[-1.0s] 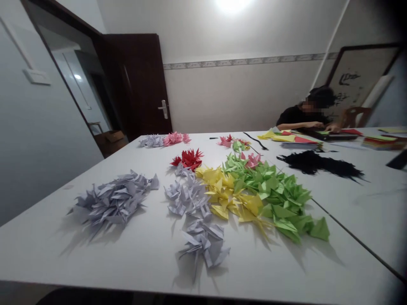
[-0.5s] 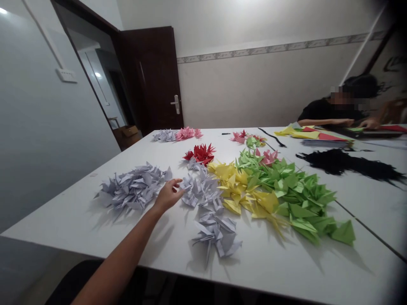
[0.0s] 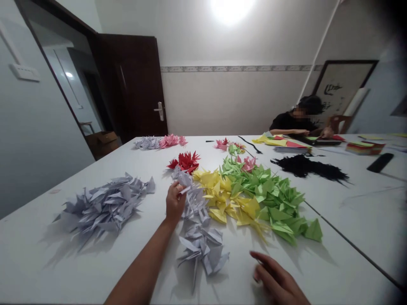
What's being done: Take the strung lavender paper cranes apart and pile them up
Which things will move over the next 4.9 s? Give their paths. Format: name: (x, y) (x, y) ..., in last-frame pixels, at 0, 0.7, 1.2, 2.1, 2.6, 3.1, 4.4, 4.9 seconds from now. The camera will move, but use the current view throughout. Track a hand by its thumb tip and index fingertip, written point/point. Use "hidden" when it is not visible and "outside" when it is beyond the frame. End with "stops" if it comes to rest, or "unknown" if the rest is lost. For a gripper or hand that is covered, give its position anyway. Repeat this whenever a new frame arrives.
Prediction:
small black thread snips: hidden (209, 204) (210, 205) (209, 208) (214, 204) (217, 201) hidden hidden
lavender paper crane: hidden (201, 198) (202, 202) (195, 194) (153, 182) (153, 186) stops

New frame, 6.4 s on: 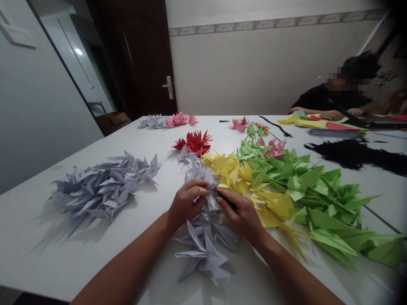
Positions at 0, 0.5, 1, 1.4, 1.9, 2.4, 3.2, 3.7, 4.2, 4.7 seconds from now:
lavender paper crane: (211, 191) (213, 195) (213, 194) (200, 173) (198, 171) hidden hidden hidden hidden hidden
lavender paper crane: hidden hidden hidden hidden hidden hidden (209, 191) (211, 200) (206, 179) (203, 179)
left hand: (204, 194)/(209, 197) (206, 197)/(212, 199) (206, 196)/(212, 198) (200, 179)/(194, 179) (196, 177)/(190, 178) unknown
right hand: (219, 199)/(212, 190) (220, 198)/(213, 189) (219, 198)/(214, 188) (221, 196)/(216, 187) (219, 199)/(214, 190) (223, 194)/(222, 186) (219, 199)/(214, 188) (218, 199)/(211, 192) (218, 199)/(213, 190) (217, 199)/(214, 190)

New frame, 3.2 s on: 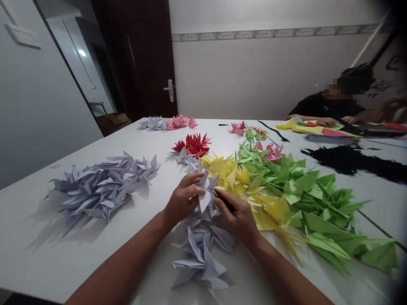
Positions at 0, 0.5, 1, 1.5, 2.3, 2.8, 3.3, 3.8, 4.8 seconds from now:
lavender paper crane: (207, 192) (209, 202) (204, 181) (201, 181) hidden hidden hidden hidden hidden
lavender paper crane: hidden hidden hidden hidden (200, 183) (195, 175) (204, 182) (204, 183) (196, 176)
left hand: (198, 192)/(205, 194) (205, 200)/(212, 206) (202, 184)/(197, 184) (200, 182)/(195, 183) (197, 188)/(200, 178) (195, 185)/(191, 170) (200, 190)/(199, 176) (199, 190)/(200, 177) (201, 183)/(201, 181)

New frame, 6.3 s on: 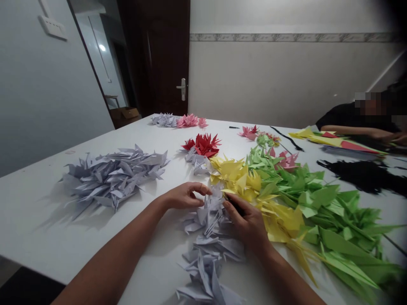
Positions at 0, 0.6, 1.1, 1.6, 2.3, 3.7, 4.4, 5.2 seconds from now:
lavender paper crane: (214, 194) (216, 197) (216, 198) (204, 176) (219, 188) (210, 179) (195, 165) hidden
left hand: (202, 205)/(212, 198) (213, 210)/(218, 205) (207, 210)/(212, 204) (205, 180)/(200, 179) (216, 193)/(214, 188) (212, 182)/(205, 183) (192, 170)/(186, 171) (206, 217)/(215, 209)

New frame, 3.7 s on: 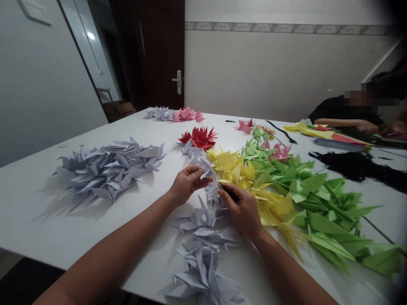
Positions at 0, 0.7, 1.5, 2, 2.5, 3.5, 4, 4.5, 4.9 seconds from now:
small black thread snips: (229, 192) (230, 193) (232, 191) (237, 189) (231, 192) (235, 190) (231, 192) (232, 191) (235, 190)
lavender paper crane: (205, 169) (191, 155) hidden hidden hidden hidden hidden hidden hidden
lavender paper crane: hidden hidden (212, 192) (209, 180) (213, 176) (222, 177) (222, 179) (203, 158) (145, 144)
left hand: (208, 171)/(201, 173) (188, 161)/(182, 162) (202, 204)/(211, 197) (204, 177)/(201, 177) (208, 175)/(203, 172) (208, 186)/(214, 190) (210, 189)/(215, 195) (194, 173)/(199, 173) (171, 159)/(164, 143)
right hand: (221, 191)/(218, 185) (220, 192)/(219, 186) (223, 189)/(223, 184) (229, 186)/(229, 181) (221, 190)/(221, 184) (225, 187)/(224, 181) (223, 191)/(219, 183) (223, 190)/(222, 181) (225, 188)/(225, 181)

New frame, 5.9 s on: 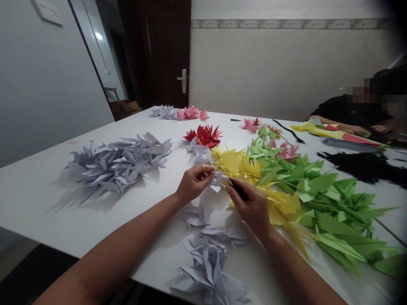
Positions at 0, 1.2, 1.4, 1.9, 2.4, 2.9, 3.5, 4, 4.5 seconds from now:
lavender paper crane: (217, 180) (212, 170) (217, 174) (175, 147) (134, 134) hidden hidden hidden hidden
lavender paper crane: hidden (216, 194) (216, 194) (216, 194) (216, 194) (218, 192) (216, 178) (222, 179) (222, 180)
left hand: (215, 176)/(215, 171) (210, 165)/(205, 165) (213, 168)/(209, 168) (179, 148)/(174, 148) (148, 143)/(146, 139) (215, 194)/(218, 188) (213, 178)/(210, 173) (217, 184)/(211, 179) (219, 187)/(213, 183)
right hand: (228, 189)/(226, 180) (226, 188)/(224, 181) (224, 189)/(222, 181) (222, 190)/(222, 184) (224, 190)/(224, 183) (226, 188)/(226, 181) (224, 190)/(221, 184) (223, 190)/(219, 186) (222, 192)/(218, 185)

